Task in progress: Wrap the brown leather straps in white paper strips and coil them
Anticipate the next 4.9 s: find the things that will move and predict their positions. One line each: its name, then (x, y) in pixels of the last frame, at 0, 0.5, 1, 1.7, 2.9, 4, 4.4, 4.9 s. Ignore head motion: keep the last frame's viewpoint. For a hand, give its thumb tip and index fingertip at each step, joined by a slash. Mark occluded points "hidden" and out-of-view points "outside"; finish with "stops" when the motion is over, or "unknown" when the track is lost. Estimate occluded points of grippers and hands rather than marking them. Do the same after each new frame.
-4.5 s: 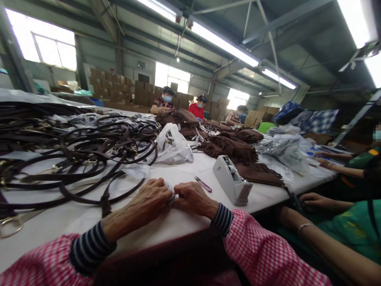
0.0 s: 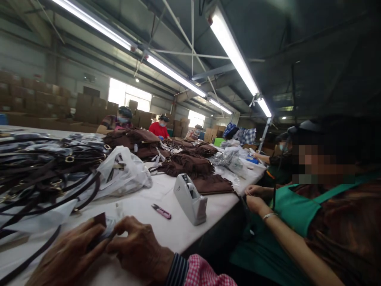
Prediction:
coiled strap wrapped in white paper: (110, 227) (108, 234) (103, 236) (105, 231) (73, 237) (84, 229) (94, 231) (92, 231)
short paper strip: (105, 220) (108, 223) (109, 227) (112, 232) (92, 224) (85, 210) (96, 213) (94, 214)
right hand: (110, 250)/(106, 249) (115, 243)/(112, 250) (112, 238)/(108, 226) (115, 235)/(111, 241) (109, 236)/(95, 213) (204, 190)/(203, 198) (201, 193)/(202, 198) (206, 206)/(209, 213)

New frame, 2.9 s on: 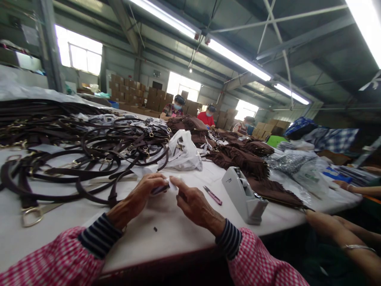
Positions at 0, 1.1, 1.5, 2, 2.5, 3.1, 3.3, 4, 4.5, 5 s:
coiled strap wrapped in white paper: (161, 188) (163, 185) (168, 189) (168, 189) (173, 187) (174, 186) (175, 187) (175, 189) (172, 198) (170, 205)
short paper strip: (170, 184) (166, 173) (172, 178) (172, 178) (175, 181) (176, 183) (176, 183) (177, 181) (174, 181) hidden
left hand: (169, 183)/(167, 187) (167, 176)/(164, 173) (174, 183)/(168, 177) (174, 183)/(168, 176) (176, 181)/(171, 181) (178, 182)/(173, 181) (179, 185)/(172, 182) (180, 179)/(174, 183) (172, 178)/(168, 183) (172, 188)/(169, 185)
right hand: (180, 198)/(171, 177) (268, 192)/(263, 200) (262, 193)/(263, 199) (269, 210)/(269, 219) (227, 211)/(231, 222) (179, 184)/(183, 195) (178, 186)/(182, 196) (175, 188)/(174, 190) (176, 182)/(176, 183) (170, 186)/(170, 186)

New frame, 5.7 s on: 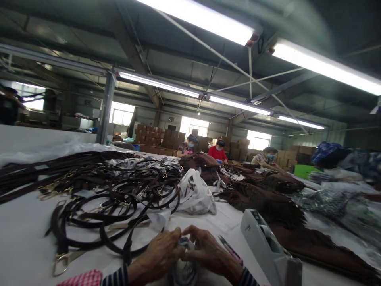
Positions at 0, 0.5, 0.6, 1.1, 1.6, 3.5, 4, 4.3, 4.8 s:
coiled strap wrapped in white paper: (184, 262) (174, 158) hidden hidden hidden hidden hidden hidden hidden
brown leather strap with gold clasps: (127, 246) (127, 246) (127, 246) (127, 246) (153, 238) (148, 250) stops
long white paper strip: hidden hidden hidden hidden (144, 204) (167, 199) outside outside outside
left hand: (181, 254)/(180, 250) (167, 166)/(164, 167) (168, 177)/(165, 176) (165, 179)/(165, 181) (147, 208)/(151, 208) (150, 218)/(140, 234) unknown
right hand: (185, 252)/(183, 239) (191, 251)/(190, 246) (191, 255)/(189, 249) (192, 255)/(189, 251) (193, 247)/(191, 254) (193, 172)/(186, 170) (196, 201)/(191, 201) (147, 245)/(137, 258) outside

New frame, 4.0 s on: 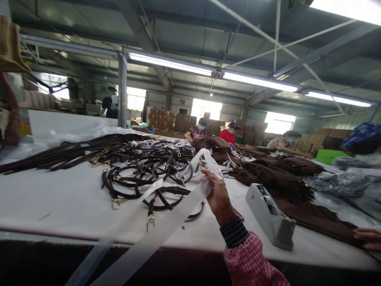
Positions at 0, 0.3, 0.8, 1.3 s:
long white paper strip: (158, 234) (157, 259) (150, 253) (162, 238)
right hand: (206, 170)/(202, 171) (171, 195)/(164, 203) (156, 229)/(145, 234) (170, 209)/(172, 220)

